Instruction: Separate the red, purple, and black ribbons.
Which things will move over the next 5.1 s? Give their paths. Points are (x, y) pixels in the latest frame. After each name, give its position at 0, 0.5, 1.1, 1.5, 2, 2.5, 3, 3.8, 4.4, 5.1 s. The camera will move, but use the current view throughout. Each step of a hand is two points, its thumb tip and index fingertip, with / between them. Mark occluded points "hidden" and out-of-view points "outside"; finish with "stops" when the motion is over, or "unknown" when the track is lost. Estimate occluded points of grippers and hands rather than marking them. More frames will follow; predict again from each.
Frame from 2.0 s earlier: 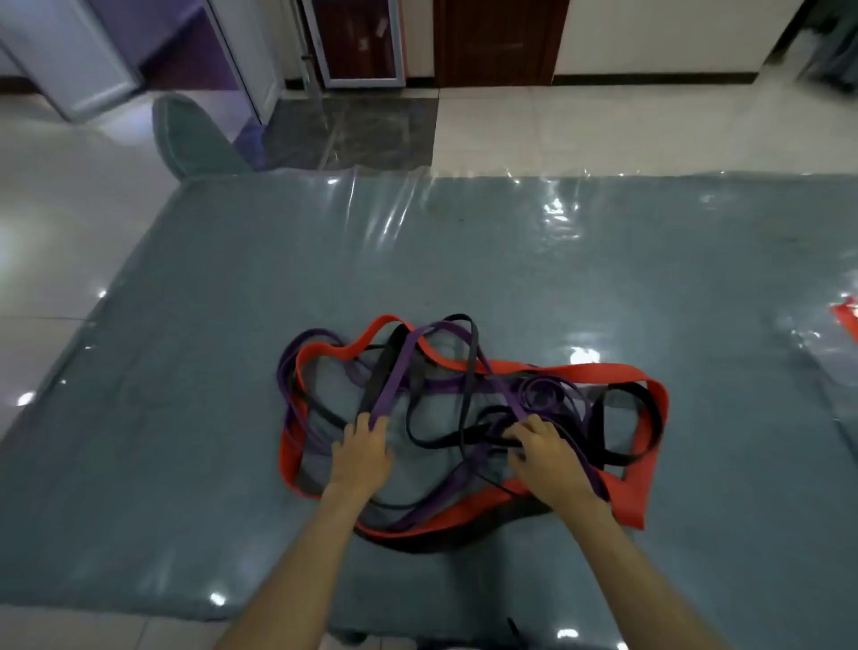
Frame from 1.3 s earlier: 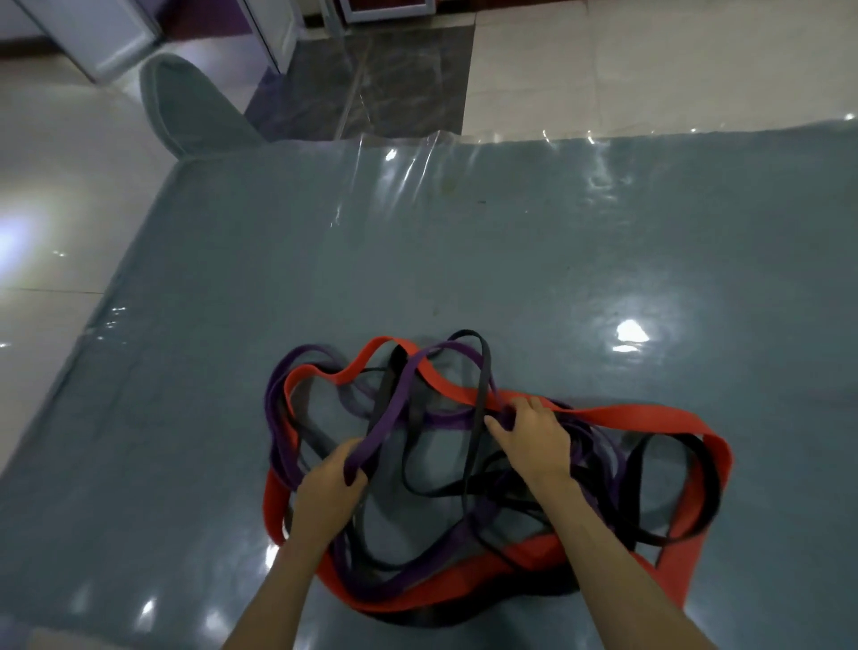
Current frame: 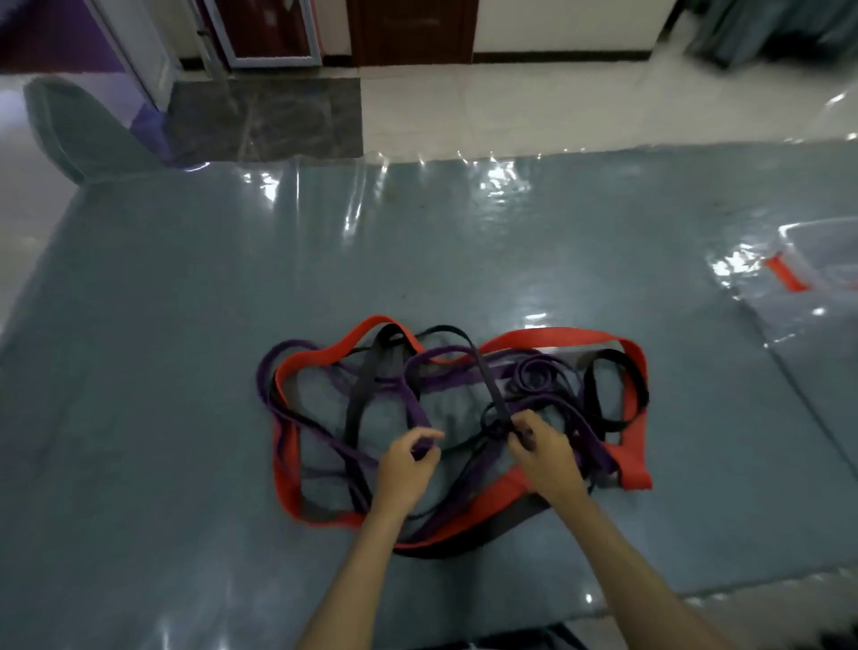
red ribbon loop: (503, 343) (503, 343) (503, 343) (503, 343) (503, 343) (503, 343) (503, 343) (508, 388) (521, 410) (534, 421)
purple ribbon loop: (418, 409) (464, 396) (495, 403) (489, 396) (440, 394) (402, 389) (413, 408) (409, 420) (429, 387) (409, 397)
black ribbon loop: (483, 429) (489, 411) (476, 425) (451, 420) (451, 420) (451, 420) (451, 420) (451, 420) (476, 419) (486, 441)
left hand: (436, 446)/(446, 438) (519, 409)/(497, 420) (508, 421)/(500, 427) (522, 400)/(508, 413) (430, 416)/(409, 360) (415, 403)/(419, 391) (366, 385)/(375, 391) (399, 440)/(368, 400) (441, 428)/(440, 409) (495, 447)/(474, 444)
right hand: (512, 438)/(508, 432) (604, 387)/(597, 380) (596, 372)/(589, 354) (545, 438)/(535, 425) (518, 365)/(509, 359) (413, 412)/(404, 383) (514, 452)/(508, 423) (510, 433)/(522, 433) (575, 443)/(567, 431) (580, 456)/(591, 448)

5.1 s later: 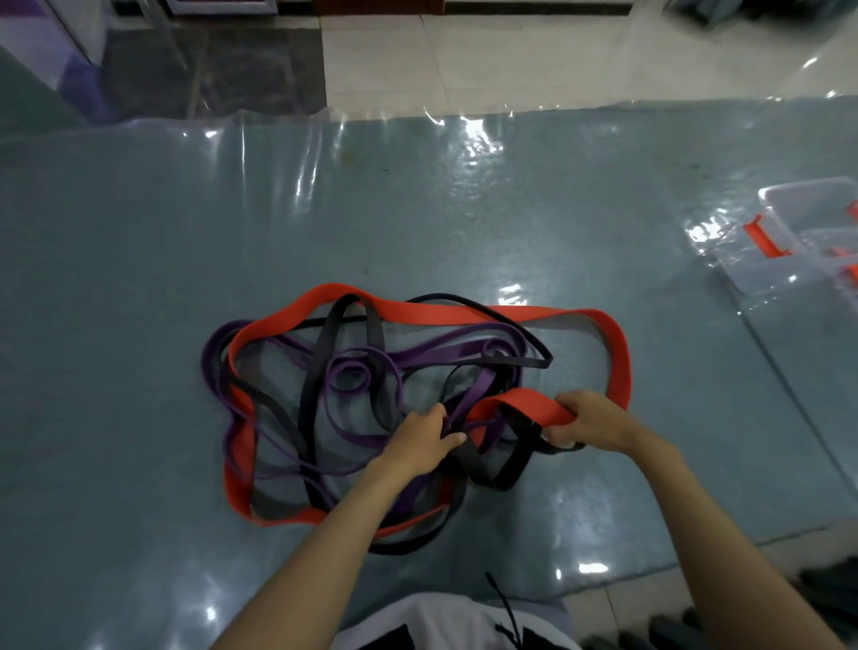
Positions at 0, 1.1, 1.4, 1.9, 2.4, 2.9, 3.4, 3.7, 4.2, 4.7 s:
red ribbon loop: (503, 402) (495, 443) (492, 452) (506, 421) (445, 490) (445, 490) (491, 433) (483, 435) (480, 440) (477, 447)
purple ribbon loop: (369, 382) (376, 428) (393, 478) (392, 482) (387, 527) (411, 508) (407, 504) (380, 462) (396, 513) (389, 515)
black ribbon loop: (456, 422) (420, 422) (423, 426) (410, 431) stops
left hand: (461, 432)/(440, 428) (399, 483)/(411, 451) (372, 476)/(384, 458) (332, 513)/(324, 486) (355, 584)/(363, 548) (356, 520)/(354, 489) (347, 483)/(337, 485) (311, 465)/(308, 472) (329, 524)/(291, 531) (341, 542)/(350, 513)
right hand: (550, 438)/(561, 429) (534, 431)/(548, 414) (517, 453)/(544, 424) (539, 431)/(535, 401) (462, 437)/(467, 418) (511, 481)/(543, 528) (497, 434)/(522, 436) (502, 431)/(482, 381) (546, 483)/(511, 494) (497, 441)/(502, 425)

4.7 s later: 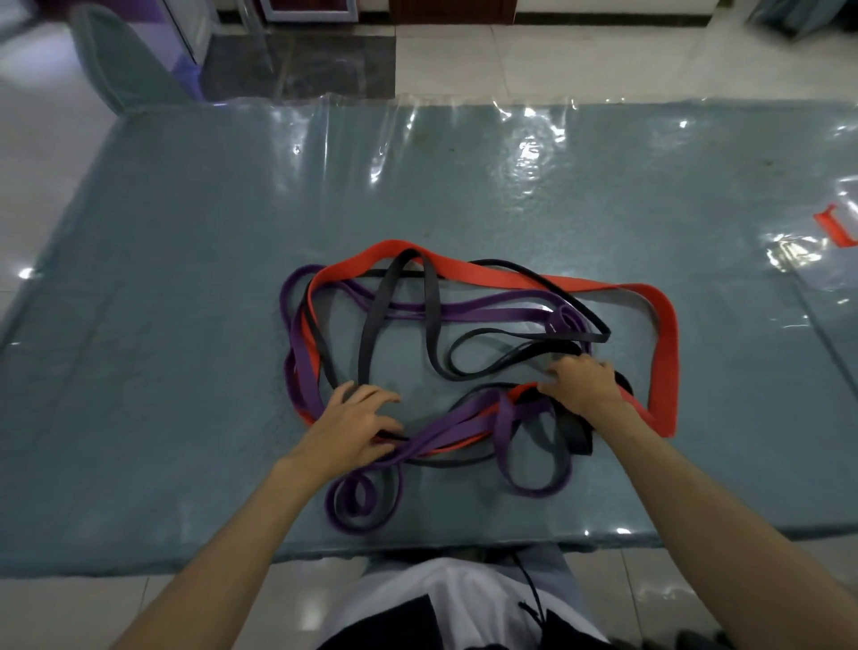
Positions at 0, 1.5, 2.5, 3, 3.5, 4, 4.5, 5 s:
red ribbon loop: (520, 390) (461, 353) (478, 375) (477, 378) (474, 379) (472, 353) (428, 378) (440, 380)
purple ribbon loop: (436, 432) (408, 465) (383, 451) (381, 452) (431, 314) stops
left hand: (391, 451)/(400, 429) (395, 411)/(381, 378) (307, 417)/(278, 386) (303, 407)/(270, 384) (281, 349)/(303, 363) (292, 300)/(298, 292) (300, 302)/(291, 310) (315, 288)/(297, 280)
right hand: (540, 387)/(545, 377) (548, 316)/(547, 308) (381, 426)/(376, 414) (359, 420)/(353, 417) (357, 376)/(346, 370) (365, 386)/(358, 385) (403, 256)/(396, 240) (425, 267)/(407, 249)

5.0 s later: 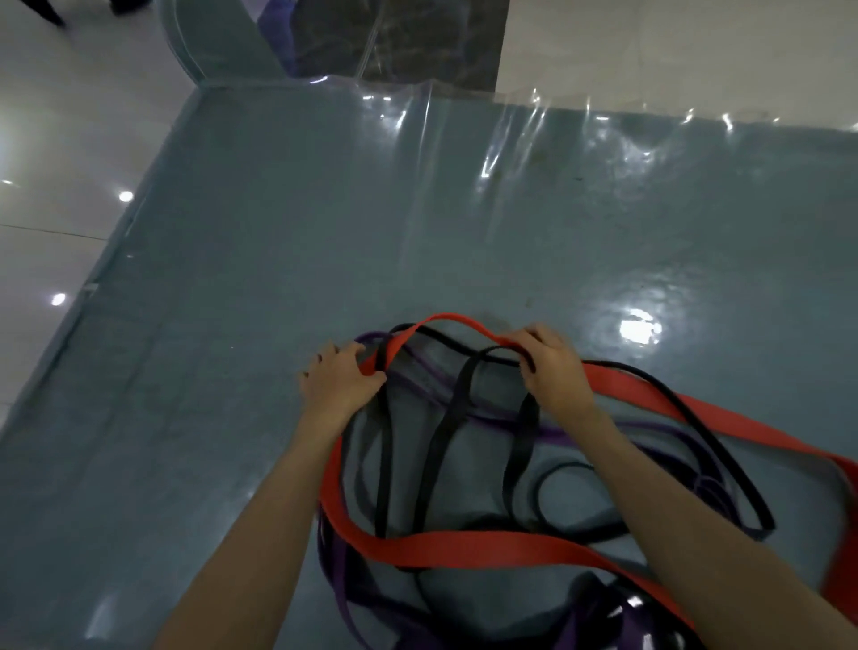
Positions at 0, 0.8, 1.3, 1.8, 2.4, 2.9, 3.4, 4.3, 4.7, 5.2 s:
red ribbon loop: (523, 548) (539, 542) (553, 554) (559, 540) (558, 542) (554, 542) (563, 549) outside outside outside
black ribbon loop: (516, 462) (533, 480) (535, 491) (546, 509) stops
left hand: (382, 372)/(361, 351) (402, 367)/(400, 351) (415, 369)/(412, 346) (409, 406)/(416, 398) (386, 367)/(366, 355) (470, 552)/(464, 490) (459, 562)/(457, 536) outside outside outside
right hand: (525, 365)/(505, 337) (623, 379)/(605, 356) (619, 378)/(637, 365) (637, 415)/(635, 417) (709, 418)/(709, 408) (743, 573)/(759, 568) (722, 633)/(736, 630) outside outside outside

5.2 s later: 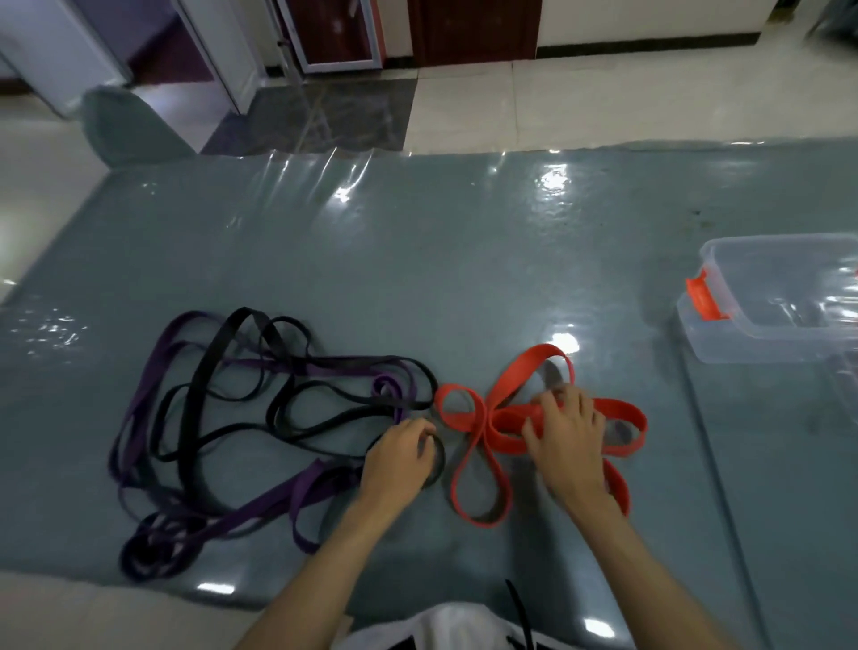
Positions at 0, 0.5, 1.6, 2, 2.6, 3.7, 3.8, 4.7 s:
purple ribbon loop: (268, 500) (249, 508) (255, 460) stops
black ribbon loop: (279, 415) (286, 431) (291, 429) (303, 430) (296, 429) (287, 410) (287, 396) (290, 427)
left hand: (428, 438)/(431, 432) (302, 507)/(319, 458) (253, 427)/(275, 418) (294, 428)/(288, 403) (264, 384)/(256, 397) (232, 375)/(236, 371) (217, 362)/(224, 352) (318, 489)/(337, 470)
right hand: (535, 434)/(544, 413) (378, 505)/(390, 481) (399, 482)/(399, 459) (416, 477)/(408, 465) (398, 445)/(404, 433) (360, 426)/(352, 419) (359, 424)/(354, 413) (406, 491)/(430, 474)

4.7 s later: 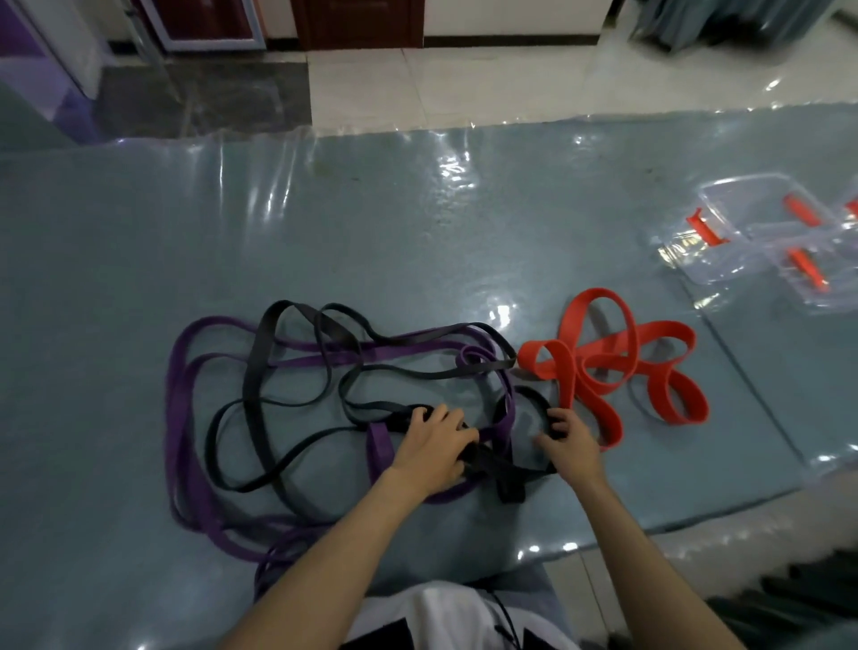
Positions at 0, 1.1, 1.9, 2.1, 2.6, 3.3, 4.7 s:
black ribbon loop: (389, 413) (374, 413) (378, 393) (388, 384) (370, 371) (370, 390) (401, 390)
left hand: (461, 459)/(471, 436) (408, 455)/(441, 387) (449, 432)/(444, 384) (414, 399)/(394, 380) (362, 383)/(362, 326) (395, 444)/(381, 442) (348, 435)/(347, 420)
right hand: (538, 437)/(550, 417) (507, 442)/(517, 427) (459, 429)/(434, 405) (443, 382)/(431, 358) (410, 389)/(418, 374) (434, 409)/(457, 360) (488, 311)/(497, 277)

